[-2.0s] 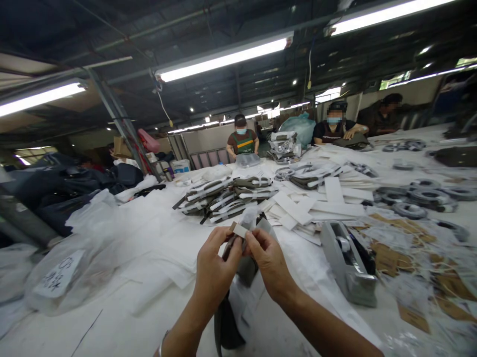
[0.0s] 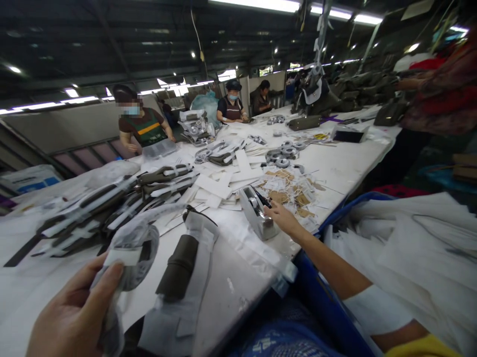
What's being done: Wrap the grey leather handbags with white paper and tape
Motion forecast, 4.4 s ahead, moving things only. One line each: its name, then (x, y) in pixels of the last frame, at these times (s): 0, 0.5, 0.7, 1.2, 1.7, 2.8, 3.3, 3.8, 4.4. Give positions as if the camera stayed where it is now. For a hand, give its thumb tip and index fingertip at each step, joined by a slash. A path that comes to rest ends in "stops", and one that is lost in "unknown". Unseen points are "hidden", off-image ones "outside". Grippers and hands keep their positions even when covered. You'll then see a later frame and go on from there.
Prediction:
wrapped grey handbag with coiled strap: (165, 278) (162, 282) (165, 282) (113, 334) (102, 339) (188, 271) (189, 250) stops
small white paper band: (124, 257) (122, 258) (125, 257) (131, 260) (127, 261) (146, 257) (143, 246) stops
piece of clear tape: hidden (271, 224) (277, 238) (174, 265) (150, 256) hidden hidden hidden hidden
hang tag with string: hidden hidden hidden hidden hidden hidden hidden (286, 176) (230, 230)
left hand: (124, 255)/(119, 247) (117, 257)/(111, 249) (127, 257)/(113, 249) (141, 260)/(141, 246) (140, 261)/(141, 248) unknown
right hand: (263, 207)/(264, 215) (272, 224)/(270, 227) (273, 234)/(275, 238) (176, 265)/(179, 269) (159, 255)/(155, 265) (149, 269)/(158, 233) (299, 196)/(291, 193) (287, 158)/(286, 160) (242, 214)/(234, 187)

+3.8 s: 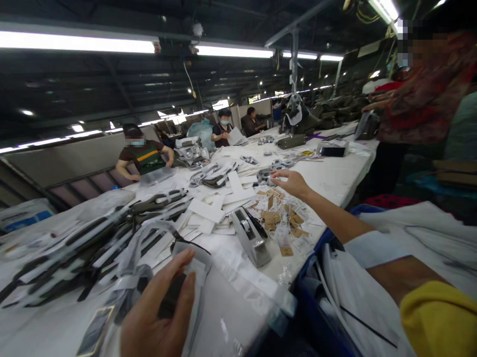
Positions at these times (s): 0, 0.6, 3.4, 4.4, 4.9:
wrapped grey handbag with coiled strap: (160, 283) (160, 283) (153, 317) outside outside
hang tag with string: (273, 196) (213, 262) hidden hidden outside
right hand: (271, 180)/(271, 182) (224, 243)/(218, 215) (204, 296)/(200, 305) (135, 353)/outside outside

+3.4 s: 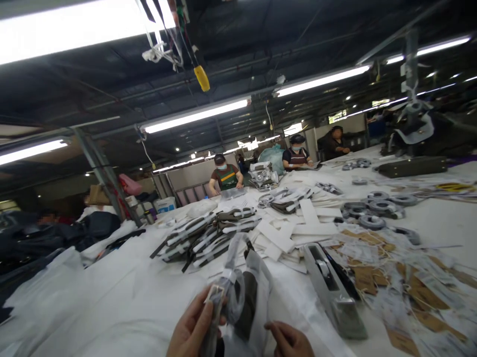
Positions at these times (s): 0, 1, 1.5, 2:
wrapped grey handbag with coiled strap: (240, 302) (216, 346) (218, 339) hidden
left hand: (212, 296)/(214, 283) (224, 337)/(230, 337) unknown
right hand: (270, 320)/(264, 330) (229, 322)/(230, 347) outside/(237, 352) unknown

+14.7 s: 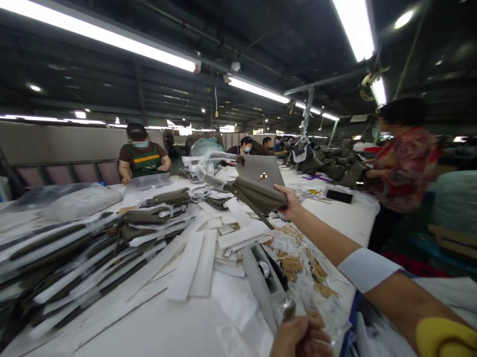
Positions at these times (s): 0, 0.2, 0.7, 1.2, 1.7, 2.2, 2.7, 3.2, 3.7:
grey leather handbag with gold clasp: (259, 183) (246, 201) outside outside outside outside outside outside outside
grey leather handbag with gold studs: hidden hidden hidden hidden (160, 290) (197, 271) (183, 264) outside outside
left hand: (310, 314)/(321, 326) outside unknown
right hand: (275, 187)/(272, 189) (270, 202)/(265, 202) outside outside outside (217, 274)/(200, 247) (193, 265)/(197, 252) unknown

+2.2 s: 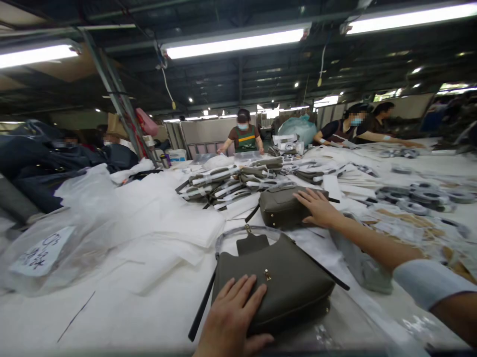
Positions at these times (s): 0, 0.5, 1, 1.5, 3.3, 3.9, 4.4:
grey leather handbag with gold studs: (291, 207) (287, 193) (188, 175) (178, 220) stops
white paper strip: hidden hidden (238, 221) (236, 238) (239, 205) (244, 218) hidden
right hand: (305, 217)/(294, 195) (295, 194)/(295, 192) (201, 176)/(195, 155) (254, 241)/(239, 230) (248, 202)/(238, 201) (306, 309)/(280, 267) (301, 315)/(274, 274)

